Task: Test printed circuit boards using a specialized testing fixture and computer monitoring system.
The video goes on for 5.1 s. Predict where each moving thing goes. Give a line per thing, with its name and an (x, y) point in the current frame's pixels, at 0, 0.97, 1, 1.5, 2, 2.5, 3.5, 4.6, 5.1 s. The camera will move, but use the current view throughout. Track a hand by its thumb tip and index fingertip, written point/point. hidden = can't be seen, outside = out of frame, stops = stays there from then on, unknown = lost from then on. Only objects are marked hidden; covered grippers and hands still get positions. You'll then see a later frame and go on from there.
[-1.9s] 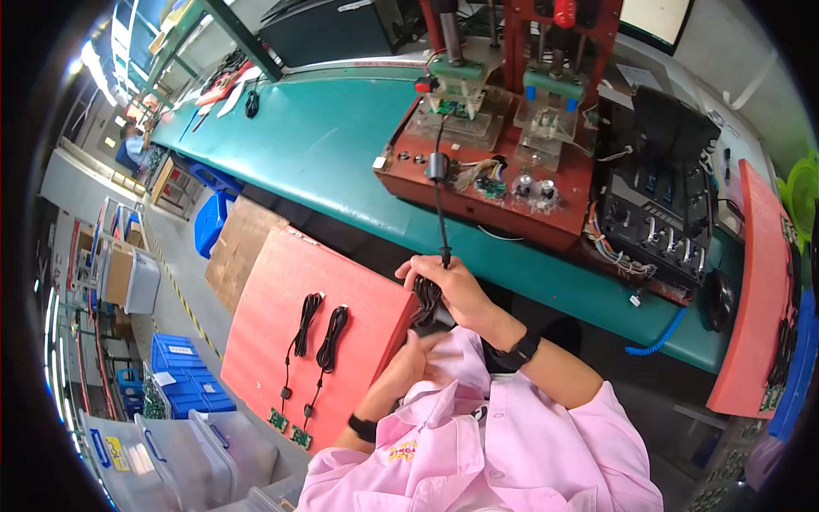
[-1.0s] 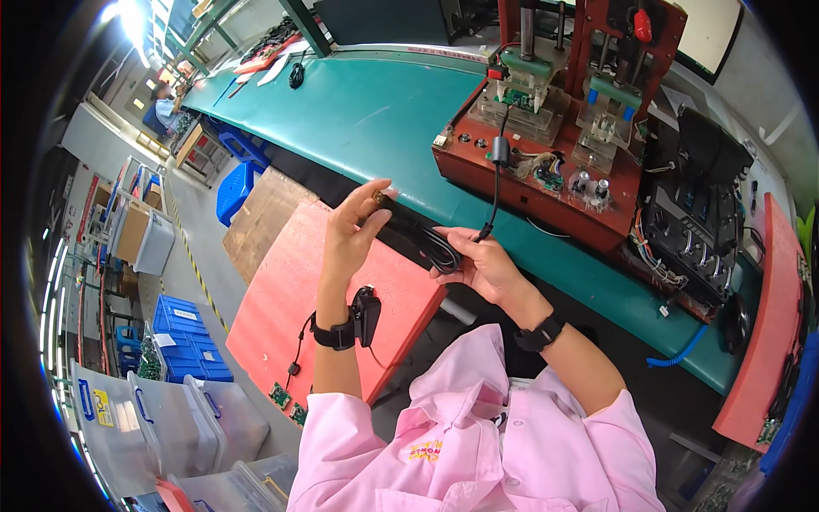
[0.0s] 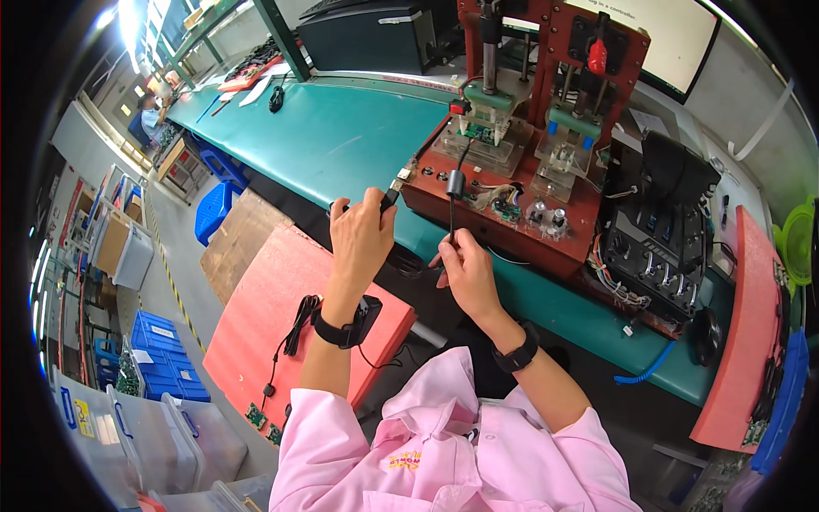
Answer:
black bundled USB cable: (403, 260) (409, 250) (409, 250) (404, 246) (395, 240) (398, 241) (407, 247) (369, 217) (369, 217)
left hand: (394, 207)/(382, 204) (416, 169)/(410, 162) (418, 168)/(413, 162) (422, 170)/(424, 155) (414, 159)/(408, 154) (398, 154)/(390, 158) (416, 171)/(420, 164) (442, 185)/(449, 161) (432, 199)/(457, 186)
right hand: (442, 242)/(444, 249) (464, 278)/(480, 279) (467, 279)/(485, 278) (439, 182)/(445, 176) (418, 162)/(425, 164) (415, 174)/(424, 164) (429, 201)/(435, 189) (449, 255)/(463, 238) (453, 241)/(476, 196)

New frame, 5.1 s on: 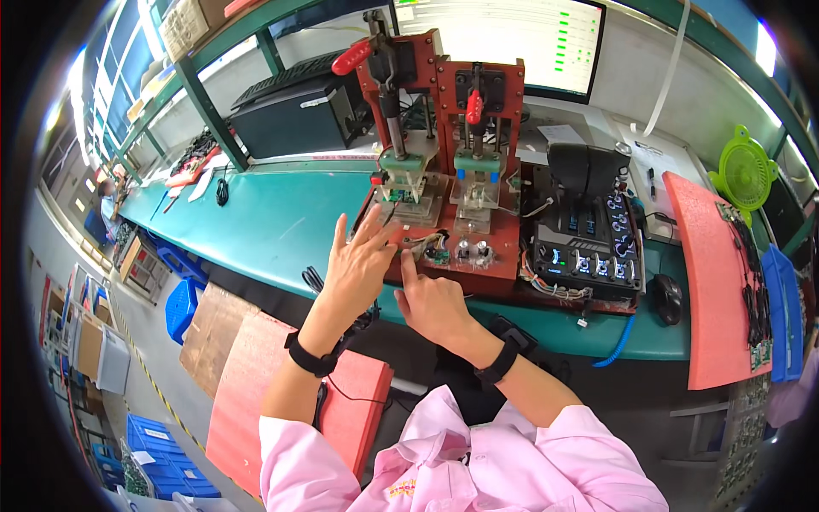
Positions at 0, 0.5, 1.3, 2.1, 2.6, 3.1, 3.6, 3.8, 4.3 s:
left hand: (374, 262)/(392, 245) (421, 274)/(431, 252) (418, 254)/(417, 247) (428, 256)/(423, 245) (385, 257)/(398, 238) (383, 258)/(403, 233) (442, 269)/(449, 235) (457, 277)/(460, 238) (461, 278)/(462, 236)
right hand: (401, 293)/(411, 250) (433, 326)/(433, 297) (466, 343)/(466, 340) (463, 347)/(464, 343) (460, 315)/(464, 298) (444, 301)/(447, 255) (464, 349)/(465, 303) (474, 364)/(470, 325) (473, 369)/(469, 328)

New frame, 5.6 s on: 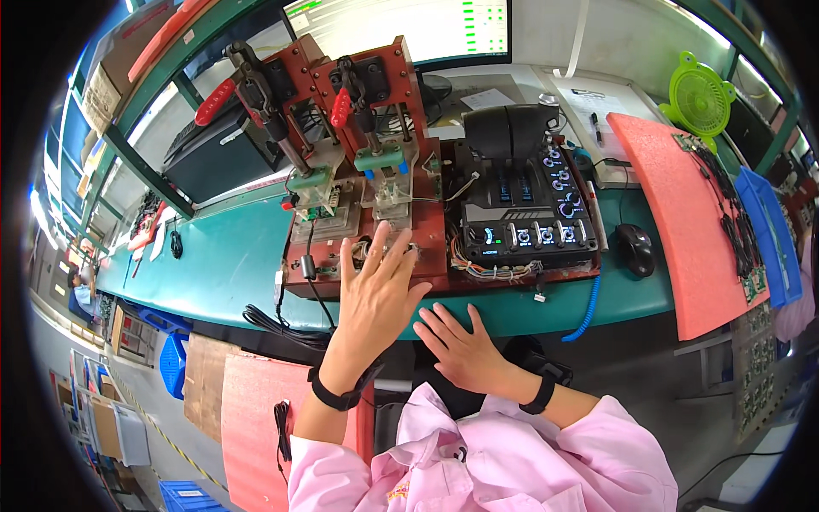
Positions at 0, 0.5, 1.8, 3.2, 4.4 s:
left hand: (419, 283)/(412, 248) (443, 328)/(418, 340) (438, 308)/(416, 324) (440, 313)/(415, 329) (449, 316)/(428, 329)
right hand: (441, 367)/(421, 327) (490, 277)/(498, 267) (464, 235)/(464, 227) (523, 244)/(521, 236) (564, 239)/(568, 225)

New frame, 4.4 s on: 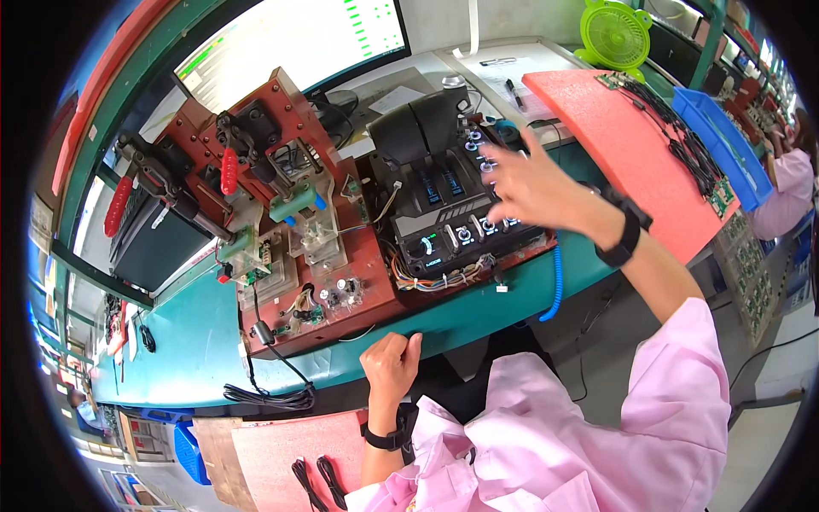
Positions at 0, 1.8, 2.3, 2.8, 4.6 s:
right hand: (509, 221)/(509, 205) (511, 177)/(510, 169) (508, 177)/(513, 170) (497, 172)/(494, 162) (349, 127)/(375, 119)

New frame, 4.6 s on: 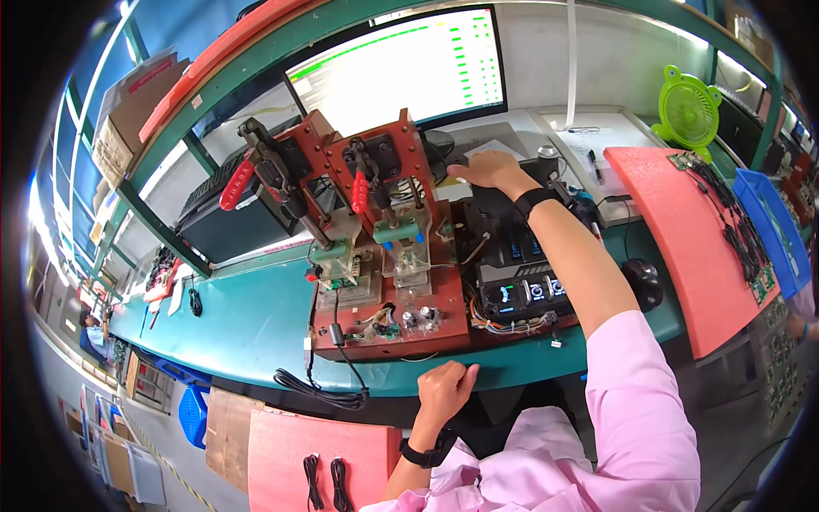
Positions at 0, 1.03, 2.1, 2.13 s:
black twin throttle handle: (496, 192) (514, 185) (504, 186) (504, 186)
right hand: (449, 172)/(472, 169) (479, 265)/(473, 208) (458, 192)/(471, 175) (457, 191)/(472, 177)

